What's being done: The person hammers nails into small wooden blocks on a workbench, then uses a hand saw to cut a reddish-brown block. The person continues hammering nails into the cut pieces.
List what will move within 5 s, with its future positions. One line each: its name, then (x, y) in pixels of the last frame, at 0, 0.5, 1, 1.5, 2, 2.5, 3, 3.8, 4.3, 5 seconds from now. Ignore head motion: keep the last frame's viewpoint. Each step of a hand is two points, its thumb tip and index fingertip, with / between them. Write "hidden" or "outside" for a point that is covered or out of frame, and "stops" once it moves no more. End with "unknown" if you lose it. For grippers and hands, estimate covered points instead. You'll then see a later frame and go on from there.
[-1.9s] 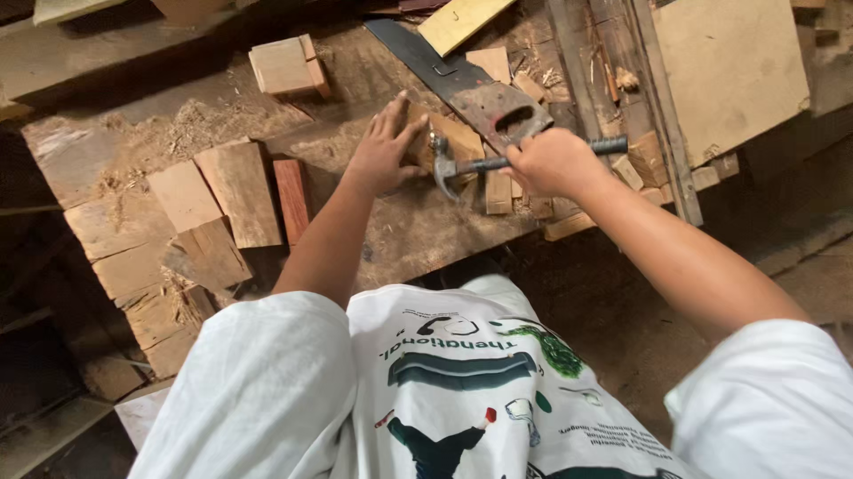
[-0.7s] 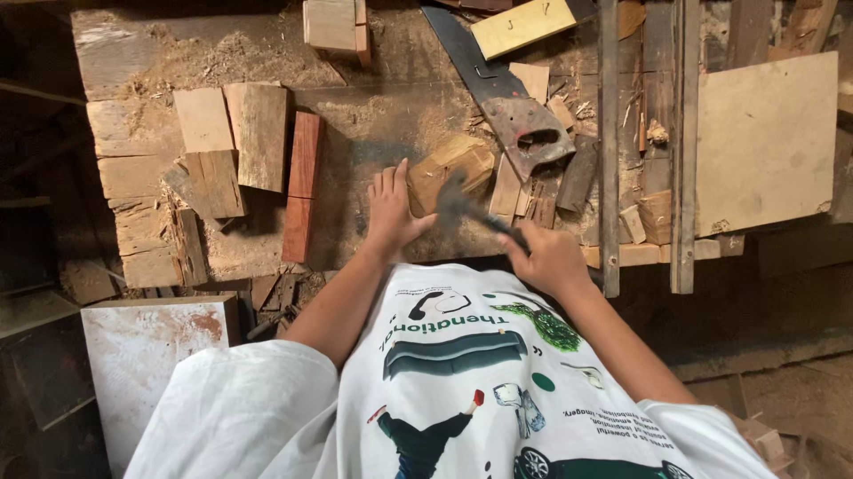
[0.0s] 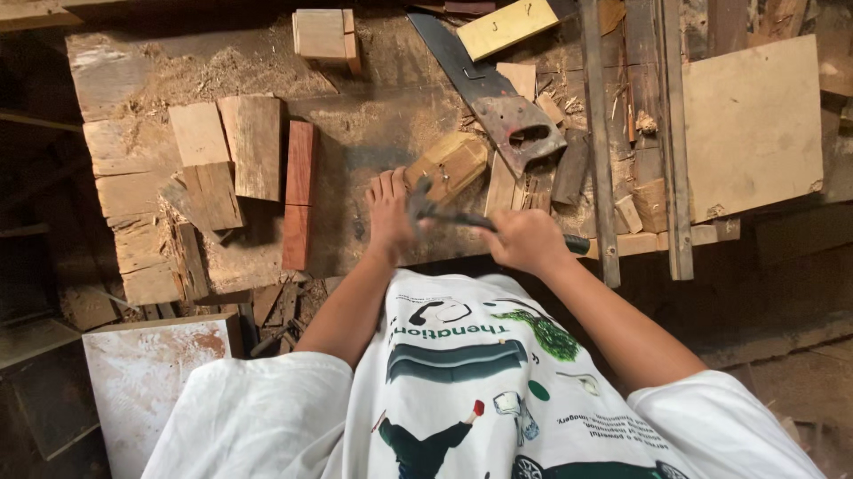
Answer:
claw hammer with black handle: (480, 222) (510, 215) (474, 224) (454, 227) (472, 230) (440, 236) (464, 238) (470, 226) (472, 214) (453, 220)
yellowish wooden block with nails: (446, 168) (443, 172) (441, 173) (438, 172) (436, 174) (435, 170) (433, 170) (432, 154) stops
left hand: (439, 214)/(401, 168) (448, 215)/(400, 174) (448, 235)/(403, 157) (443, 237)/(400, 160) (444, 237)/(399, 160) (439, 237)/(398, 161) (442, 234)/(396, 157) (447, 217)/(391, 151) (428, 213)/(417, 112) (424, 211)/(420, 116)
right hand: (476, 236)/(500, 232) (513, 216)/(509, 242) (479, 224)/(472, 254) (456, 230)/(446, 258) (468, 229)/(455, 257) (442, 245)/(437, 270) (465, 241)/(463, 274) (464, 231)/(460, 260) (468, 214)/(456, 238) (459, 219)/(447, 242)

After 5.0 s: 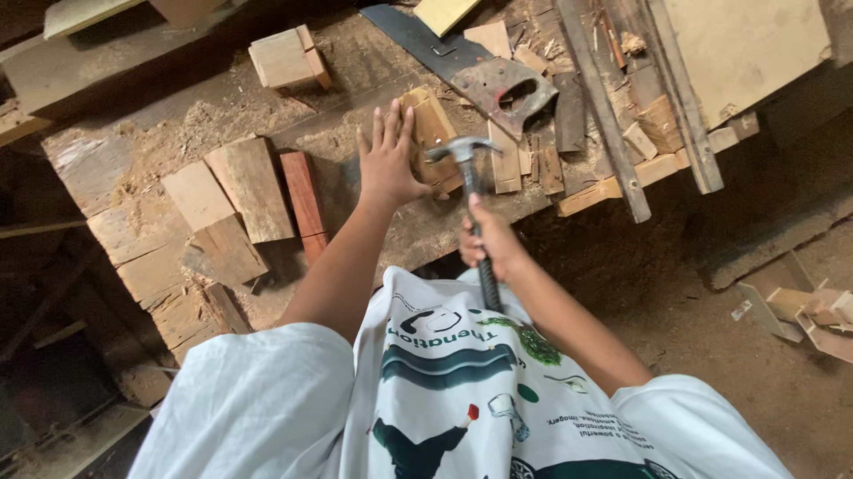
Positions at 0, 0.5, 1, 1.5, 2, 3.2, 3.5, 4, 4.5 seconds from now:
claw hammer with black handle: (475, 202) (489, 191) (471, 197) (458, 163) (460, 160) (501, 205) (481, 195) stops
right hand: (481, 199)/(475, 225) (487, 197)/(486, 227) (462, 202)/(476, 219) (454, 169)/(481, 193) (457, 178)/(478, 202) (498, 210)/(510, 238) (476, 201)/(494, 226) (481, 201)/(499, 224) (479, 199)/(500, 222)

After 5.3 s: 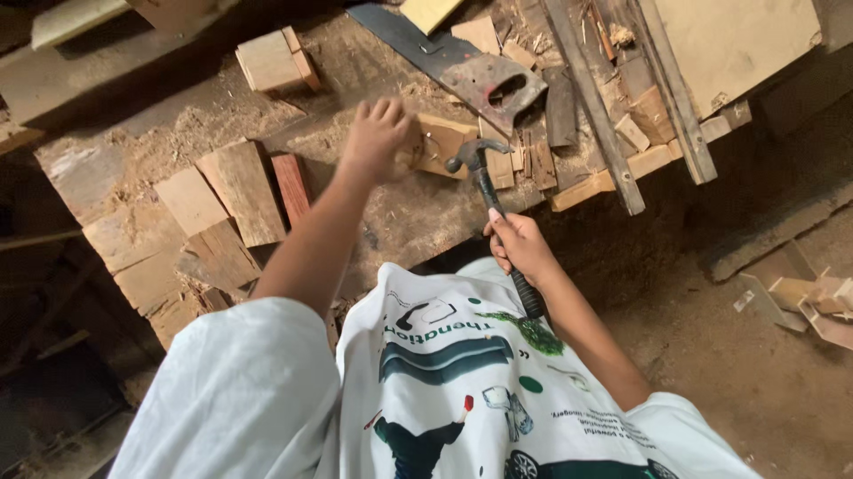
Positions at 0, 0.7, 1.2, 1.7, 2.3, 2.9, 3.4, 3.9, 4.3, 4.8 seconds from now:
claw hammer with black handle: (493, 206) (465, 190) (467, 158) (487, 130) (464, 158) (474, 144) (486, 114) (481, 134) (480, 119) (480, 143)
yellowish wooden block with nails: (435, 144) (429, 127) (427, 132) stops
left hand: (408, 168)/(410, 107) (436, 181)/(393, 126) (440, 179)/(391, 126) (442, 179)/(393, 128) stops
right hand: (496, 217)/(492, 234) (460, 193)/(470, 212) (460, 158)/(474, 186) (478, 130)/(484, 162) (462, 154)/(474, 181) (468, 150)/(485, 183) (482, 138)/(496, 169) (469, 149)/(478, 186) (475, 137)/(490, 166) (465, 157)/(488, 188)

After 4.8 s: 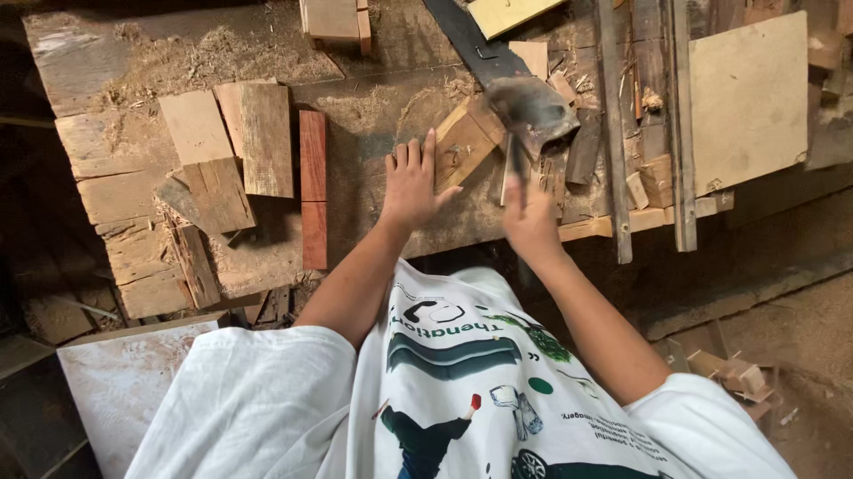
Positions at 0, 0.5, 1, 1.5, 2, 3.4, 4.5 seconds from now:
claw hammer with black handle: (517, 168) (502, 184) (532, 144) (514, 177) (499, 175) (502, 174) (505, 193)
right hand: (500, 177)/(510, 211) (502, 186)/(512, 217) (525, 162)/(525, 195) (515, 189)/(520, 213) (494, 183)/(501, 216) (491, 186)/(501, 208) (504, 196)/(510, 228)

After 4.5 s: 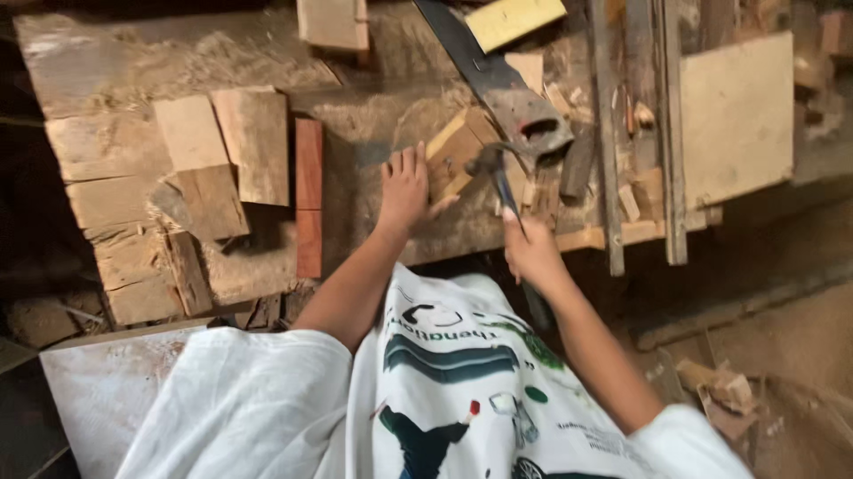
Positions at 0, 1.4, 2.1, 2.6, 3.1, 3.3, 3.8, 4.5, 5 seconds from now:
claw hammer with black handle: (509, 206) (511, 194) (522, 188) (528, 184) (524, 180) (519, 179) (516, 175) (518, 171) (522, 180)
yellowish wooden block with nails: (453, 156) (448, 158) (452, 158) (427, 128) (401, 125) (403, 114) (368, 36) (360, 39) (358, 26)
left hand: (462, 193)/(421, 137) (442, 184)/(433, 179) (459, 202)/(425, 151) (439, 143)/(442, 76) (408, 125)/(398, 61) (396, 130)/(415, 55) (340, 35)/outside (347, 52)/outside (393, 92)/(375, 64)
right hand: (508, 209)/(513, 241) (506, 202)/(515, 223) (519, 190)/(527, 215) (522, 187)/(533, 213) (518, 188)/(530, 213) (512, 188)/(527, 210) (508, 184)/(522, 205) (511, 178)/(525, 199) (518, 192)/(516, 193)

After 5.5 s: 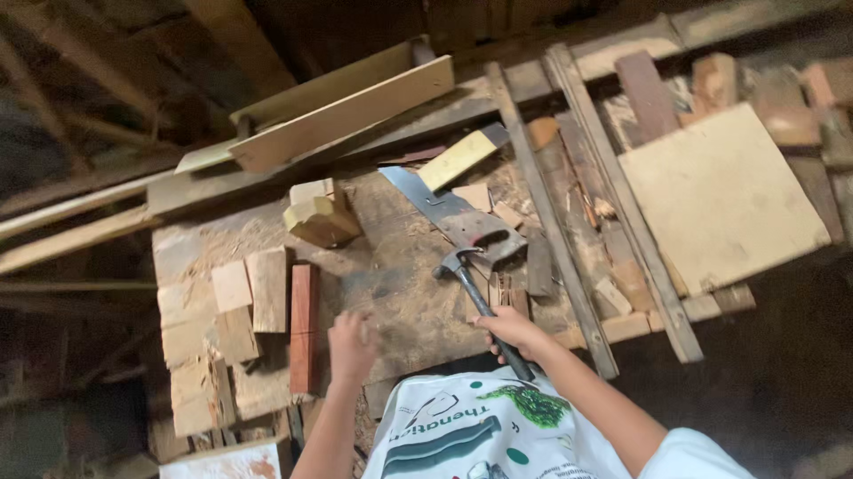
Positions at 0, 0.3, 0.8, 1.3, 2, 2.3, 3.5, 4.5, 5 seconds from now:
claw hammer with black handle: (481, 303) (470, 308) (462, 316) (459, 343) (433, 351) (430, 337) (444, 264) (445, 246) (445, 246)
reddish-brown wooden block: (303, 329) (287, 321) (250, 307) (286, 339) (328, 307) (323, 290) (397, 309) (372, 318) (360, 309)
left hand: (371, 330)/(368, 315) (320, 323)/(292, 307) (318, 330)/(294, 312) (353, 345)/(353, 314) (387, 311)/(380, 284) (389, 275)/(382, 276) (392, 275)/(389, 280) (378, 290)/(369, 288) (373, 292)/(371, 303)
right hand: (473, 319)/(479, 322) (468, 322)/(476, 330) (456, 335)/(461, 347) (459, 356)/(463, 372) (430, 380)/(439, 386) (430, 362)/(430, 376) (472, 297)/(465, 274) (421, 286)/(434, 288) (415, 287)/(436, 299)

